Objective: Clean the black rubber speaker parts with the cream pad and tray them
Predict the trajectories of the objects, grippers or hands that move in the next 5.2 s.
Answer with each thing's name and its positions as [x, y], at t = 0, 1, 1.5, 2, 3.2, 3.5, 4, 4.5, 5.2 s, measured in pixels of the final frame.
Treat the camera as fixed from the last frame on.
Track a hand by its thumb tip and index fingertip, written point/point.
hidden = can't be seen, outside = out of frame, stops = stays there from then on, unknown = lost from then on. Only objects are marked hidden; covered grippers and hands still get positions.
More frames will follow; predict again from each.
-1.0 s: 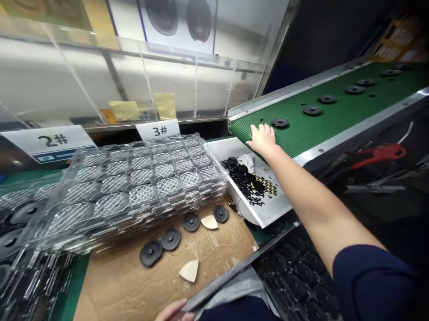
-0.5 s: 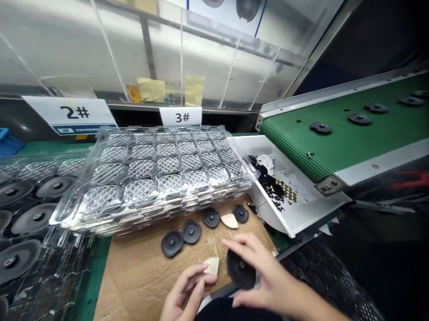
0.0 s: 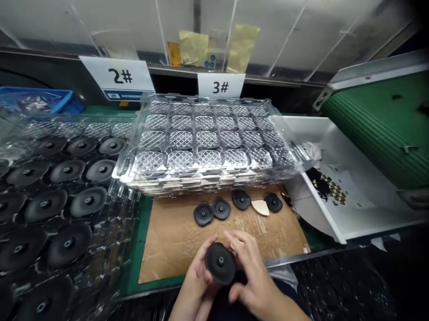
black rubber speaker part: [221, 263] [219, 272] [250, 297] hidden [219, 263] [230, 267] [240, 273] [251, 292] [249, 258]
cream wedge-shaped pad: hidden hidden hidden [221, 286] [234, 302] [232, 290] [255, 247] [229, 258] [268, 254]
left hand: [208, 271]/[215, 239] [228, 272]/[225, 237] [242, 294]/[239, 257] unknown
right hand: [227, 288]/[227, 235] [241, 275]/[223, 263] [256, 286]/[235, 290] [247, 270]/[225, 263] [240, 280]/[222, 274] [254, 282]/[235, 276] [260, 244]/[249, 236] [275, 280]/[255, 273] [280, 254]/[271, 241]

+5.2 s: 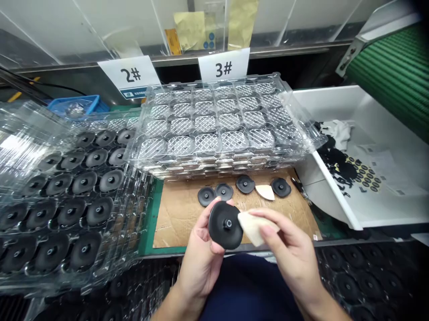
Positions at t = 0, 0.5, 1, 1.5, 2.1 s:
black rubber speaker part: [226, 225] [220, 238] [229, 255] [224, 253] [210, 251]
cream wedge-shaped pad: [254, 227] [228, 261] [227, 227] [209, 219] [210, 242]
left hand: [224, 243]/[218, 200] [228, 248]/[217, 211] [226, 250]/[226, 217] [220, 263]/[227, 220] [207, 250]/[212, 216]
right hand: [262, 227]/[254, 214] [226, 252]/[208, 245] [250, 255]/[228, 240] [234, 231]/[214, 224] [227, 242]/[211, 225]

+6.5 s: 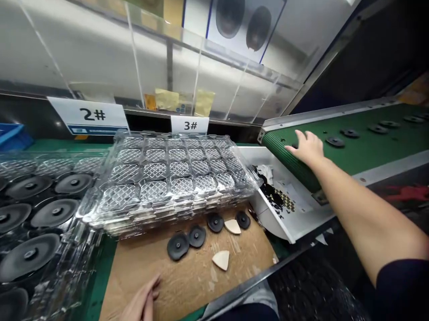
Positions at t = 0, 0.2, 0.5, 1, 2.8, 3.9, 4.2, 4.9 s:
black rubber speaker part: hidden [298, 142] [242, 232] [224, 295] outside [193, 299] [202, 292] [205, 277]
cream wedge-shaped pad: [221, 259] [221, 259] [221, 259] [221, 259] hidden [185, 271] [195, 271] [215, 303]
right hand: [285, 144]/[290, 134] [288, 141]/[301, 131] [247, 224]/[233, 219] [229, 274]/[214, 284] [208, 285]/[191, 287] [205, 286]/[190, 281] [213, 287]/[200, 277] [232, 286]/[219, 280]

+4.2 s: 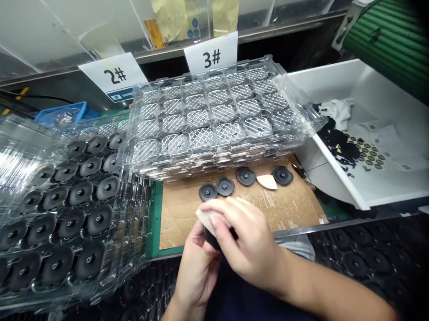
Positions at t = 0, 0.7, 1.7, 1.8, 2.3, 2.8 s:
black rubber speaker part: [216, 236] [218, 226] [185, 224] [182, 226] [186, 233] [176, 231]
cream wedge-shaped pad: [206, 219] [226, 250] [228, 202] [231, 198] [198, 252] [228, 225]
left hand: [213, 234]/[209, 208] [209, 231]/[207, 203] [180, 241]/[175, 208] [181, 243]/[172, 209] [188, 253]/[177, 215] [175, 256]/[165, 214]
right hand: [220, 239]/[205, 228] [245, 243]/[228, 235] [230, 202]/[226, 197] [231, 199]/[227, 194] [206, 242]/[192, 243] [227, 220]/[222, 219]

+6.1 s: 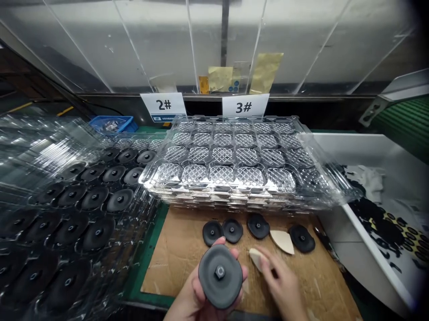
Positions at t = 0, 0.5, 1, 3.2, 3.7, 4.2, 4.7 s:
black rubber speaker part: [220, 276] [217, 302] outside outside outside [172, 319] [215, 317]
cream wedge-shaped pad: [257, 259] [250, 262] [238, 267] [188, 261] stops
right hand: [260, 260]/[254, 251] outside [250, 288]/[229, 276] [184, 274]/[176, 264] [200, 309]/[196, 293] outside/[187, 302] outside/[227, 306]

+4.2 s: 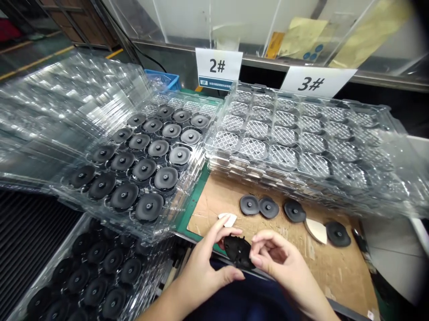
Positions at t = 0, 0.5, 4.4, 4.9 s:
black rubber speaker part: [239, 251] [282, 261] [415, 179] [423, 176]
left hand: [243, 277]/[228, 217] [294, 284]/[265, 218] unknown
right hand: [250, 257]/[250, 245] [299, 274]/[290, 258] [413, 182]/[419, 180] [428, 176]/outside

